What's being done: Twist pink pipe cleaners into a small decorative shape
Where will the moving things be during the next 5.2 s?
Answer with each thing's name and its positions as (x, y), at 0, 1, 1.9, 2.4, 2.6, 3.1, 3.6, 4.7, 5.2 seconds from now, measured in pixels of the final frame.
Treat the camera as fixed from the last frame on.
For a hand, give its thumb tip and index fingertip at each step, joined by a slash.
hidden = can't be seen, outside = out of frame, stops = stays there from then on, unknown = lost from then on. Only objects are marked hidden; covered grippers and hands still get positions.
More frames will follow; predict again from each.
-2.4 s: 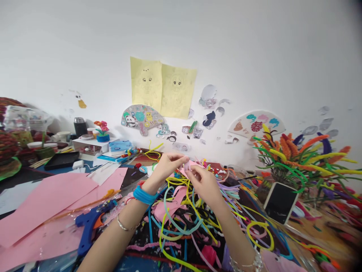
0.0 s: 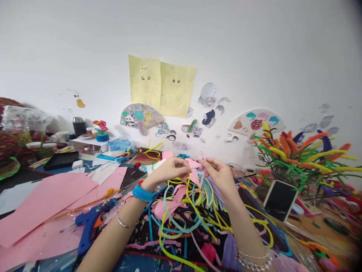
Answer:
pink pipe cleaner piece: (198, 168) (194, 163) (192, 164) (192, 164) (194, 165) (192, 165) (190, 164) (191, 164) (187, 159)
left hand: (192, 170)/(191, 174) (192, 164)/(191, 161) (191, 158)/(189, 162) (193, 162)/(190, 158) (189, 163)/(187, 161) (189, 160)/(187, 163) (189, 159)/(188, 164) (185, 156)/(184, 160) (177, 154)/(181, 158)
right hand: (202, 161)/(201, 162) (195, 165)/(192, 168) (192, 165)/(190, 170) (193, 164)/(190, 168) (193, 164)/(192, 171) (190, 167)/(192, 176) (190, 170)/(193, 179) (193, 167)/(191, 168) (201, 161)/(201, 158)

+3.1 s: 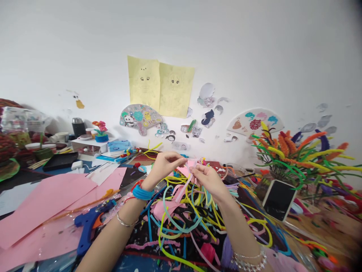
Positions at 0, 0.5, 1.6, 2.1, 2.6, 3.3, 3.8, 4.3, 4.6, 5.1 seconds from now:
pink pipe cleaner piece: (190, 165) (189, 164) (190, 164) (185, 160) (189, 163) (192, 161) (188, 163) (191, 165) (192, 165) (188, 161)
left hand: (187, 160)/(186, 163) (188, 159)/(187, 164) (183, 156)/(183, 160) (176, 154)/(180, 158) (178, 154)/(180, 162) (186, 156)/(189, 161) (183, 155)/(184, 155) (193, 159)/(192, 160) (193, 159)/(194, 161) (190, 159)/(192, 158)
right hand: (189, 167)/(191, 176) (189, 170)/(192, 179) (192, 167)/(190, 168) (200, 161)/(200, 158) (193, 167)/(188, 164) (203, 160)/(204, 160) (199, 172)/(192, 166) (200, 171)/(193, 166) (201, 170)/(194, 165) (198, 169)/(191, 165)

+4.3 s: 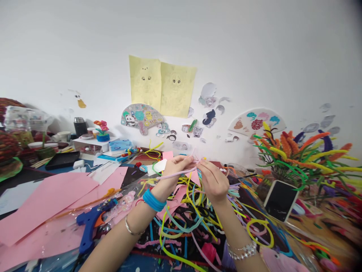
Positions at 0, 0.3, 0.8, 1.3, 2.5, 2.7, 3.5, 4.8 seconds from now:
pink pipe cleaner piece: (192, 165) (193, 165) (190, 161) (192, 158) (192, 161) (191, 161) (197, 164) (200, 166)
left hand: (195, 159)/(194, 160) (195, 159)/(196, 161) (192, 158)/(193, 158) (195, 162)/(198, 160) (193, 157)/(193, 157) (193, 159)/(192, 163) (198, 166)/(194, 168) (201, 168)/(197, 170)
right hand: (202, 171)/(195, 166) (203, 170)/(195, 165) (199, 169)/(193, 165) (201, 166)/(193, 161) (197, 163)/(198, 161) (196, 164)/(198, 157) (200, 164)/(195, 164) (198, 165)/(191, 161)

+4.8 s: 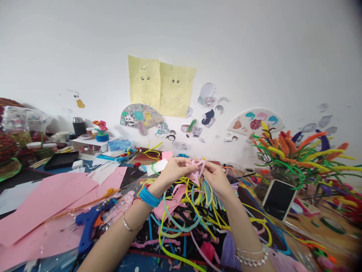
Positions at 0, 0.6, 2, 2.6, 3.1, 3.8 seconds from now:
left hand: (199, 167)/(196, 169) (193, 160)/(193, 169) (197, 165)/(199, 161) (194, 162)/(194, 167) (189, 156)/(190, 153) (193, 159)/(193, 161)
right hand: (197, 164)/(190, 161) (200, 162)/(196, 158) (209, 161)/(204, 155) (205, 159)/(202, 159) (199, 164)/(198, 167) (202, 162)/(200, 162)

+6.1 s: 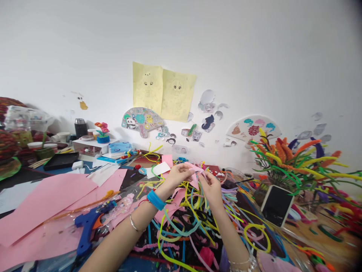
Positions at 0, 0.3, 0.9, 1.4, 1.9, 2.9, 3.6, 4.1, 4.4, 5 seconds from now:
pink pipe cleaner piece: (196, 170) (198, 172) (198, 173) (201, 173) (201, 175) (202, 178) (201, 177) (205, 177) (203, 175) (201, 175)
left hand: (197, 170)/(195, 171) (199, 173)/(198, 181) (198, 171)/(199, 176) (199, 176)/(199, 179) (202, 179)/(199, 187) (203, 182)/(203, 185) (197, 172)/(198, 181) (204, 182)/(204, 191) (202, 179)/(201, 181) (202, 182)/(200, 184)
right hand: (198, 174)/(197, 172) (203, 174)/(202, 167) (204, 174)/(203, 170) (209, 172)/(210, 172) (203, 173)/(202, 171) (205, 172)/(199, 169) (204, 173)/(202, 170) (209, 173)/(207, 169) (209, 175)/(206, 169) (206, 172)/(205, 170)

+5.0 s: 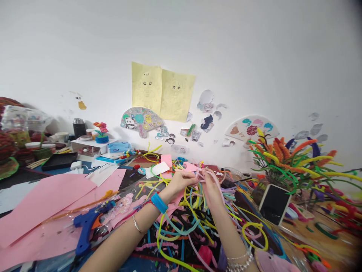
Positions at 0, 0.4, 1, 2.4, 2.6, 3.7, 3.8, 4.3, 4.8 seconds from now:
pink pipe cleaner piece: (200, 175) (197, 172) (195, 172) (194, 172) (193, 173) (193, 168) (193, 167) (193, 169) (196, 170)
left hand: (201, 181)/(199, 183) (196, 174)/(195, 175) (193, 171)/(191, 171) (191, 169)/(190, 172) (193, 170)/(191, 173) (188, 167)/(187, 169) (187, 165)/(185, 169) (185, 163)/(186, 168) (194, 170)/(193, 172)
right hand: (205, 171)/(203, 170) (199, 174)/(201, 169) (200, 173)/(199, 172) (197, 175)/(198, 172) (197, 175)/(197, 173) (199, 175)/(201, 168) (200, 175)/(202, 168) (201, 174)/(203, 169) (198, 175)/(200, 171)

